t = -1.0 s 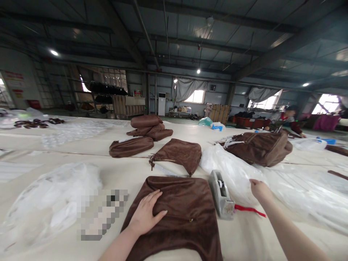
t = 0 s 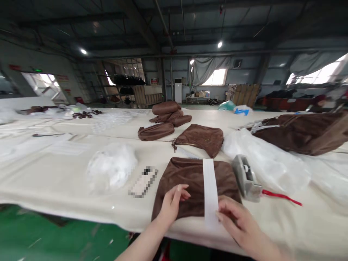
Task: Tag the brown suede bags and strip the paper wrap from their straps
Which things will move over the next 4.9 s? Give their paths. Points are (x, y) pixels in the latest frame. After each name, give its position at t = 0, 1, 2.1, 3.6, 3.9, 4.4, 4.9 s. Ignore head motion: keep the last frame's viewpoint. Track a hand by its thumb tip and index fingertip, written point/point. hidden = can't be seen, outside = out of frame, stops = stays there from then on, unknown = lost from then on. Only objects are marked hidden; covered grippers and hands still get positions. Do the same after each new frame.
white paper sleeve: (210, 191) outside outside outside outside outside outside
left hand: (179, 186)/(186, 186) outside outside outside outside (142, 254)/outside (147, 243)/(148, 249)
right hand: (218, 210)/(218, 216) outside (156, 234)/(156, 238) outside (151, 246)/(149, 253) (151, 243)/(155, 260) (154, 240)/(156, 246)

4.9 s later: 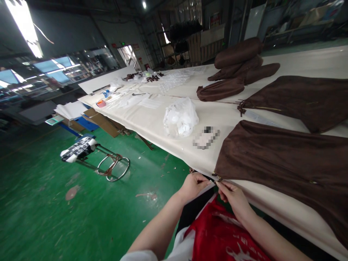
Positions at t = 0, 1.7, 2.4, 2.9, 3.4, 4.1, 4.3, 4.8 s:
brown suede bag: (285, 162) (273, 162) (278, 163) (277, 162) (299, 169) (290, 163) stops
white paper sleeve: (202, 191) (213, 188) (211, 191) (212, 191) (216, 192) (212, 186) stops
right hand: (217, 183)/(217, 187) (218, 183)/(219, 191) (217, 182)/(220, 191) (219, 182)/(221, 191) (220, 185)/(222, 194) (217, 184)/(215, 192) (215, 181)/(214, 189) (216, 182)/(217, 193)

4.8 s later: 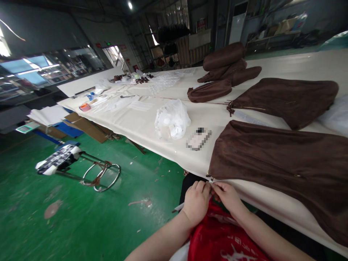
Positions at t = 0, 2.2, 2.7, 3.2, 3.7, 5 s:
brown suede bag: (277, 159) (262, 162) (278, 158) (275, 157) stops
white paper sleeve: (207, 186) (210, 184) (211, 187) (211, 186) (208, 187) (209, 193)
left hand: (207, 192)/(210, 185) (210, 185)/(210, 192) (211, 189)/(212, 197) (208, 190)/(210, 196) (207, 183)/(209, 193) (206, 190)/(209, 182)
right hand: (210, 184)/(212, 194) outside (227, 198)/(226, 206) (212, 187)/(214, 195) (212, 188)/(210, 193) (213, 190)/(212, 195)

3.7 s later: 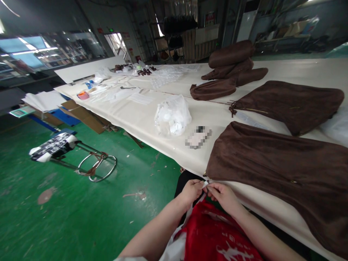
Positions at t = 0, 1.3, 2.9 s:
left hand: (204, 182)/(205, 192) (203, 189)/(206, 182) (207, 184)/(203, 192)

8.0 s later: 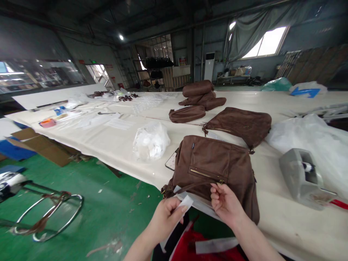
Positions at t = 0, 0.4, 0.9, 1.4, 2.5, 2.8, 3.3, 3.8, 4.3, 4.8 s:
white paper sleeve: (177, 214) (169, 215) (182, 219) (185, 219) (192, 227) (190, 231) (195, 219) (198, 213) (200, 208) (204, 209)
left hand: (186, 206)/(181, 219) (178, 202)/(174, 216) (189, 219)/(183, 228) (192, 221)/(186, 228) (209, 204)/(201, 218) (207, 203)/(201, 214) (212, 193)/(209, 203) (214, 189)/(210, 197) (216, 185)/(212, 193) (218, 181)/(216, 191)
right hand: (216, 185)/(215, 184) (220, 195)/(219, 194) (222, 200)/(222, 197) (215, 203)/(215, 200) (212, 195)/(219, 211) (224, 193)/(222, 181) (222, 201)/(216, 184) (225, 197)/(221, 181) (224, 198)/(220, 182) (225, 193)/(223, 185)

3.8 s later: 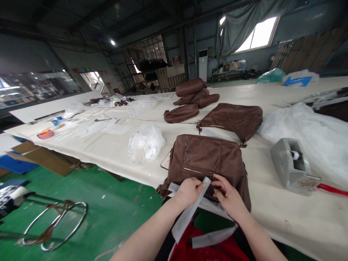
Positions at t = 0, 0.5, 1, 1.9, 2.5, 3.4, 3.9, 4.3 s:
white paper sleeve: (191, 209) (194, 204) (198, 204) (210, 184) (198, 211) (209, 183) stops
left hand: (206, 184)/(203, 193) (208, 181)/(206, 189) (211, 177)/(209, 186) (209, 189)/(210, 183) (212, 186)/(213, 193) (212, 183)/(209, 192) stops
right hand: (216, 192)/(213, 176) (217, 192)/(212, 177) (217, 188)/(215, 180) (211, 179)/(213, 188) (212, 180)/(213, 189) (311, 166)/(309, 173) (309, 170)/(307, 173) (314, 177)/(314, 180)

